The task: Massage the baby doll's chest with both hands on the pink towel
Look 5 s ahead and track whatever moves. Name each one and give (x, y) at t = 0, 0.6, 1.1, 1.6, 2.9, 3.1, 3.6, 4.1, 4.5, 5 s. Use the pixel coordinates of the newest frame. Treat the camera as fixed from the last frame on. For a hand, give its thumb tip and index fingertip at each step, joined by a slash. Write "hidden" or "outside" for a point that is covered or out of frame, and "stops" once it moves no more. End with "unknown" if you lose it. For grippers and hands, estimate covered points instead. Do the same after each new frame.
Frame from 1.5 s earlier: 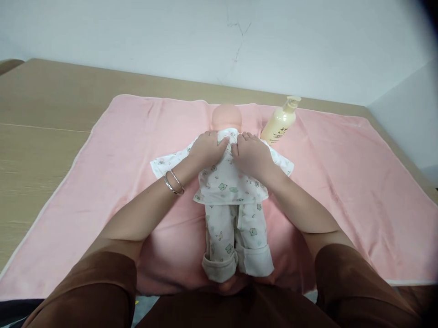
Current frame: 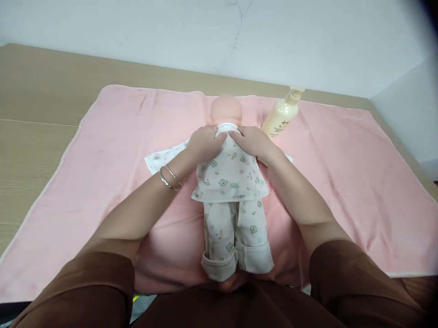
right hand: (229, 130)/(237, 143) (231, 132)/(238, 142) (230, 133)/(236, 139) (231, 131)/(236, 139) (232, 132)/(236, 138) (232, 132)/(236, 136) (232, 131)/(236, 133) (231, 134)/(236, 131) (232, 137)/(234, 134) (231, 135)/(232, 135)

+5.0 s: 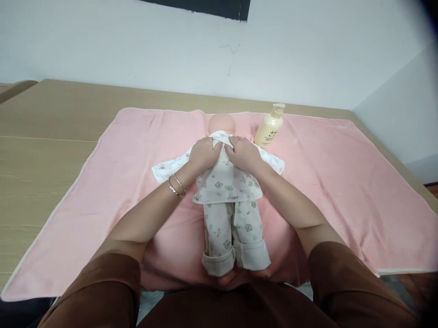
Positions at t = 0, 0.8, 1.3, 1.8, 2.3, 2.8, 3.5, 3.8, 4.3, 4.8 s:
left hand: (219, 144)/(216, 147) (224, 153)/(219, 145) (224, 156)/(220, 145) (219, 150)/(215, 142) (220, 160)/(218, 155) (207, 139)/(212, 131) (201, 134)/(208, 125) (201, 133)/(207, 125) (203, 133)/(209, 125) (205, 135)/(211, 127)
right hand: (227, 145)/(228, 145) (228, 141)/(232, 142) (232, 144)/(234, 135) (229, 147)/(230, 137) (236, 158)/(233, 156) (221, 156)/(214, 141) (217, 162)/(211, 144) (219, 181)/(219, 177) (239, 203)/(237, 218) (233, 190)/(210, 172)

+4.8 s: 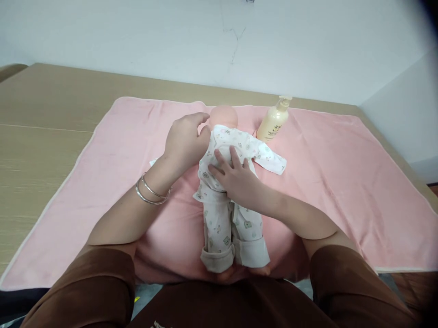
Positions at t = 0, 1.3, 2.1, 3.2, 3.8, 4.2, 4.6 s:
left hand: (205, 126)/(212, 118) (218, 145)/(217, 144) (207, 139)/(205, 141) (208, 178)/(206, 182) (210, 190)/(207, 198) (216, 168)/(211, 178) (226, 164)/(224, 148)
right hand: (233, 185)/(210, 166) (237, 148)/(238, 150) (240, 136)/(240, 140) (236, 189)/(233, 185) (236, 195)/(244, 202) (230, 173)/(230, 181) (235, 167)/(229, 149)

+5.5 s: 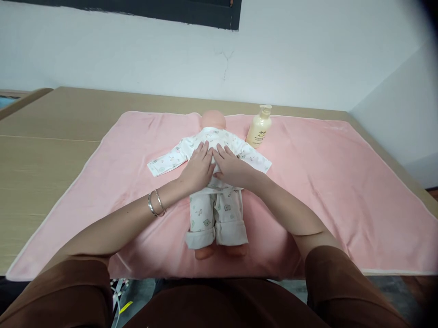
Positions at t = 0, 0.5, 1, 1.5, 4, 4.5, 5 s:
left hand: (213, 164)/(214, 148) (221, 113)/(227, 113) (242, 85)/(253, 99) (230, 96)/(242, 102) (142, 115)/(213, 82) unknown
right hand: (217, 174)/(211, 152) (233, 145)/(224, 132) (259, 121)/(259, 106) (259, 114)/(260, 108) (150, 210)/(157, 148) unknown

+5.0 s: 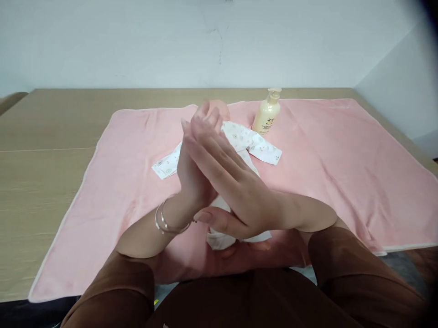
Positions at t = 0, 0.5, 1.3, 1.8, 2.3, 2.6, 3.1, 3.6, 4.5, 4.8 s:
left hand: (185, 118)/(205, 104) (204, 136)/(207, 128) (202, 133)/(206, 129) (206, 136)/(209, 129) (210, 138)/(214, 127) (213, 135)/(207, 125) (217, 140)/(212, 130) (217, 140)/(209, 129) (219, 139)/(208, 130) (214, 135)/(212, 133)
right hand: (199, 202)/(175, 142) (215, 144)/(208, 134) (214, 151)/(206, 138) (215, 148)/(207, 135) (215, 149)/(204, 140) (220, 137)/(226, 122) (221, 136)/(226, 125) (222, 136)/(226, 124) (221, 133)/(226, 129) (222, 136)/(225, 135)

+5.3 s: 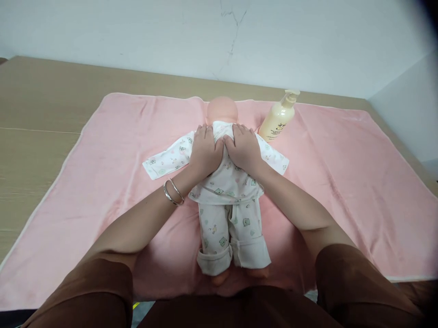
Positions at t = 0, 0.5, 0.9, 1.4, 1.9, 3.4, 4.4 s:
left hand: (220, 139)/(212, 128) (218, 136)/(214, 123) (218, 137)/(213, 126) (219, 141)/(215, 130) (221, 141)/(215, 129) (223, 149)/(219, 132) (221, 142)/(215, 129)

